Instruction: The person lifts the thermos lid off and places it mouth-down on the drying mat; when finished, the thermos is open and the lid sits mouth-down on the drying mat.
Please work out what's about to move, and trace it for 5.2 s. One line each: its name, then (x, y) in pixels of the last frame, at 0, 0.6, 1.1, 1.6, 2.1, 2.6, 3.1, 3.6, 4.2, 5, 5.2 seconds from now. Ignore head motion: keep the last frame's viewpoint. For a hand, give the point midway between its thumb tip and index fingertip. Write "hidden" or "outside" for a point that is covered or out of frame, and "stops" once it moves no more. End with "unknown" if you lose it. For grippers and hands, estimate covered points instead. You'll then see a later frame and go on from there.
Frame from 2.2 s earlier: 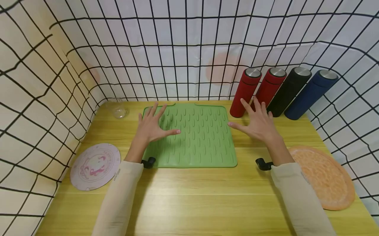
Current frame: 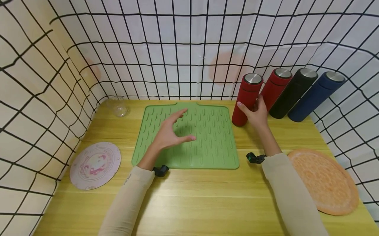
red thermos body: (245, 104) (232, 123) (218, 135) (215, 141) (217, 138) (215, 126) (219, 131) (221, 129) (224, 128) stops
red lid with steel top: (252, 82) (235, 98) (211, 112) (196, 125) (198, 121) (194, 114) (194, 122) (192, 120) (196, 121) stops
left hand: (194, 122) (205, 122) (207, 120) (208, 121) (204, 120) (198, 112) (198, 122) (197, 117) (198, 120) stops
right hand: (247, 98) (233, 117) (216, 129) (211, 139) (213, 135) (212, 125) (213, 130) (212, 128) (215, 128) stops

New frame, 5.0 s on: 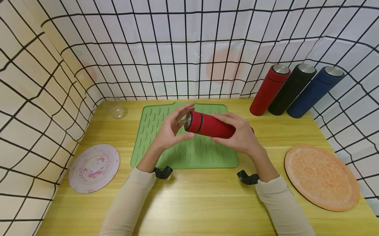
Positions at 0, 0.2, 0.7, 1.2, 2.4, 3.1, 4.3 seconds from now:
red thermos body: (223, 128) (223, 128) (224, 128) (224, 128) (223, 128) (227, 115) (244, 96)
red lid with steel top: (193, 122) (193, 122) (194, 121) (195, 121) (194, 120) (185, 115) (148, 126)
left hand: (196, 118) (196, 120) (197, 119) (196, 119) (196, 119) (187, 114) (153, 124)
right hand: (214, 127) (215, 127) (215, 127) (216, 127) (215, 127) (227, 115) (247, 90)

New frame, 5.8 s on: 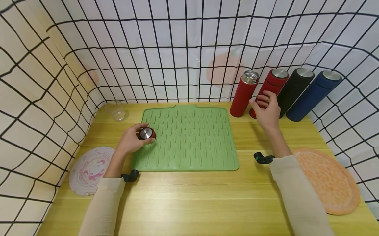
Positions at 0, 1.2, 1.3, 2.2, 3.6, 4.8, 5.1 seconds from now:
red thermos body: (268, 92) (266, 97) (266, 97) (267, 101) (228, 125) (215, 138) (215, 137)
red lid with steel top: (278, 77) (278, 76) (278, 77) (277, 82) (219, 102) (192, 125) (192, 122)
left hand: (154, 131) (167, 124) (168, 124) (180, 126) (196, 118) (199, 122) (199, 121)
right hand: (259, 95) (275, 91) (274, 90) (270, 94) (226, 117) (209, 134) (210, 133)

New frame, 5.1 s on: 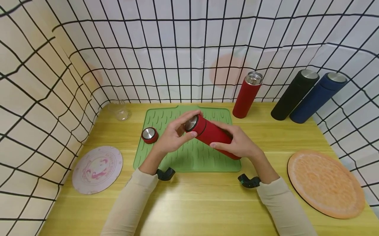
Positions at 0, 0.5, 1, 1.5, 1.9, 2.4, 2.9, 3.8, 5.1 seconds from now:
red thermos body: (217, 138) (216, 129) (217, 134) (220, 132) (221, 132) (222, 131) (223, 131) (225, 133) (226, 133)

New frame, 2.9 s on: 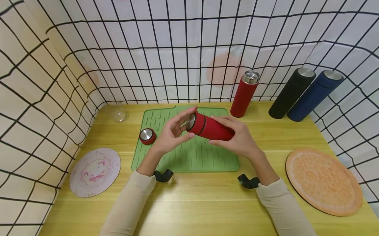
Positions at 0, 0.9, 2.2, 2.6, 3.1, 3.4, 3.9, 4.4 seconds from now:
red thermos body: (221, 131) (223, 132) (224, 133) (224, 133) (223, 134) (223, 133) (221, 129) (247, 114)
red lid with steel top: (195, 123) (194, 125) (195, 126) (195, 125) (195, 126) (196, 126) (191, 121) (179, 120)
left hand: (197, 122) (198, 123) (198, 125) (198, 123) (198, 123) (200, 125) (195, 119) (184, 118)
right hand: (213, 129) (212, 131) (213, 132) (213, 132) (213, 132) (214, 132) (217, 128) (247, 110)

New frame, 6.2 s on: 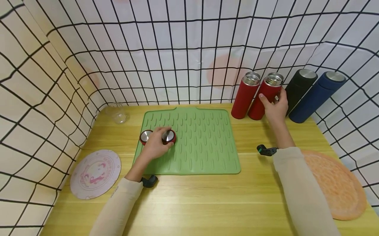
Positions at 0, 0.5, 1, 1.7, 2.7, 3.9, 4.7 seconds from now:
black thermos: (298, 90) (298, 90) (298, 90) (294, 95) (294, 100) (233, 127) (218, 139)
left hand: (175, 135) (177, 135) (178, 129) (186, 127) (197, 130) (206, 124) (206, 123)
right hand: (271, 88) (274, 93) (289, 96) (299, 92) (295, 95) (234, 120) (217, 134)

